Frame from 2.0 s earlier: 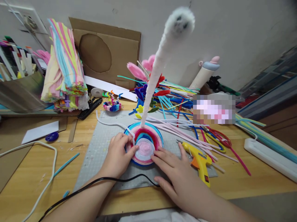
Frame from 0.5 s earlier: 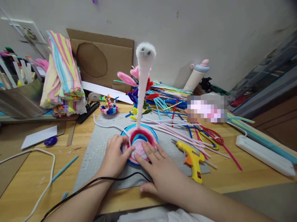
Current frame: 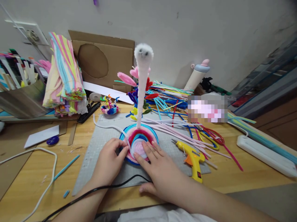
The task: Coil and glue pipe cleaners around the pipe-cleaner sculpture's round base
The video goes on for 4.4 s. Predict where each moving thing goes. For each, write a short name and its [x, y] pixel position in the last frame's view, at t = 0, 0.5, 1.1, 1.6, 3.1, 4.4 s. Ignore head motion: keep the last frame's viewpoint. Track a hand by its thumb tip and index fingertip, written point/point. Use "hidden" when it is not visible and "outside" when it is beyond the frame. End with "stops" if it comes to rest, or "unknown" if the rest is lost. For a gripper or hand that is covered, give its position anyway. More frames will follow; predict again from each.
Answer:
yellow hot glue gun: [194, 158] [194, 158] [194, 158] [194, 158] [262, 144] [147, 138]
left hand: [128, 147]/[128, 148] [130, 163]/[133, 153] [129, 168]/[135, 152] stops
right hand: [138, 194]/[135, 154] [139, 192]/[134, 154] [138, 192]/[134, 154] [143, 194]/[139, 160] [277, 144]/[242, 161] [142, 144]/[139, 144]

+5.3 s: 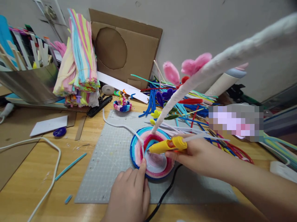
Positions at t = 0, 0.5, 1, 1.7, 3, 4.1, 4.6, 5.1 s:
yellow hot glue gun: [169, 146] [165, 143] [167, 139] [170, 134] [175, 137] [181, 140] [190, 150] [197, 173]

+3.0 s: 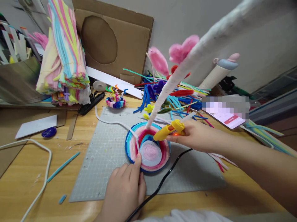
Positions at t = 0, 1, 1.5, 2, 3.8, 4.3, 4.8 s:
yellow hot glue gun: [169, 131] [175, 133] [184, 142] [190, 164] hidden [230, 200] [230, 200]
pale lavender pipe cleaner: [115, 123] [115, 123] [115, 123] [115, 123] [101, 131] [173, 180] [160, 134]
right hand: [166, 138]/[163, 136] [170, 141]/[168, 139] [179, 149]/[176, 148] [187, 170]/[192, 172] [112, 133]/[108, 135] [161, 143]/[155, 149] [161, 135]/[147, 130]

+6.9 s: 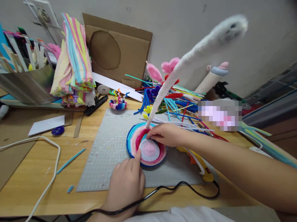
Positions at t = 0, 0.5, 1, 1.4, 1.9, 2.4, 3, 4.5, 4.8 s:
yellow hot glue gun: [200, 164] [200, 164] [200, 164] [200, 164] [200, 164] [200, 164] [200, 164] [196, 159] [196, 159]
pale lavender pipe cleaner: [190, 152] [188, 166] [182, 170] [183, 174] [183, 177] [182, 182] [171, 178] [177, 180] [178, 180]
left hand: [137, 168]/[141, 153] [136, 181]/[142, 154] [134, 186]/[143, 165] [150, 147]/[155, 141] [147, 148]/[153, 142] [147, 149]/[154, 141] [152, 154]/[160, 146] [153, 152]/[159, 144] [152, 153]/[163, 147]
right hand: [153, 138]/[146, 140] [157, 144]/[150, 140] [157, 146]/[150, 140] [159, 147]/[150, 140] [165, 151]/[158, 148] [163, 160]/[160, 159] [165, 161]/[160, 162] [195, 164]/[203, 176] [192, 166]/[201, 175]

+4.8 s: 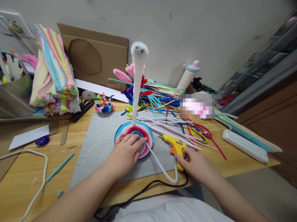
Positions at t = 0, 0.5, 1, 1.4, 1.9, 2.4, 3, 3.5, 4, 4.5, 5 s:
yellow hot glue gun: [177, 147] [177, 147] [177, 147] [176, 149] [199, 152] [160, 156] [155, 153] [161, 152] [165, 150] [165, 147] [165, 154]
pale lavender pipe cleaner: [161, 168] [157, 166] [156, 174] [159, 178] [161, 176] [159, 177] [158, 177] [159, 176] [161, 173] [160, 172] [160, 175]
left hand: [138, 148]/[148, 141] [137, 150]/[147, 147] [137, 149]/[147, 147] [135, 144]/[148, 147] [136, 143]/[148, 146] [137, 146]/[148, 147] [140, 148]/[147, 146] [138, 146]/[148, 146] [137, 144]/[148, 145] [137, 143]/[146, 145] [137, 143]/[145, 146]
right hand: [176, 154]/[184, 161] [160, 166]/[152, 158] [181, 151]/[186, 156] [179, 155]/[182, 149] [199, 160]/[188, 156] [157, 161]/[156, 162] [155, 157]/[153, 159] [160, 156]/[157, 156] [163, 154]/[162, 154] [161, 151]/[163, 153] [161, 159]/[170, 167]

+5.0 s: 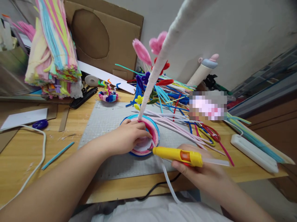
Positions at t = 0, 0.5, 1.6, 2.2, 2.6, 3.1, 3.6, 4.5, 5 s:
yellow hot glue gun: [180, 156] [150, 149] [157, 157] [166, 160] [172, 162] [190, 145] [193, 149] [193, 149] hidden
pale lavender pipe cleaner: [166, 175] [166, 181] [167, 183] [172, 180] [173, 177] [169, 169] [171, 180] [141, 177] [159, 175]
left hand: [142, 138]/[151, 142] [139, 129]/[152, 126] [138, 130]/[151, 128] [142, 130]/[152, 128] [142, 130]/[151, 128] [145, 141]/[150, 139] [147, 152]/[151, 143] [154, 155]/[157, 138] [154, 164]/[162, 154]
right hand: [170, 160]/[179, 168] [147, 154]/[149, 155] [153, 161]/[161, 166] [162, 164]/[170, 171] [168, 163]/[176, 170] [193, 149]/[188, 153] [166, 165]/[155, 161] [170, 144]/[159, 138] [161, 143]/[150, 141]

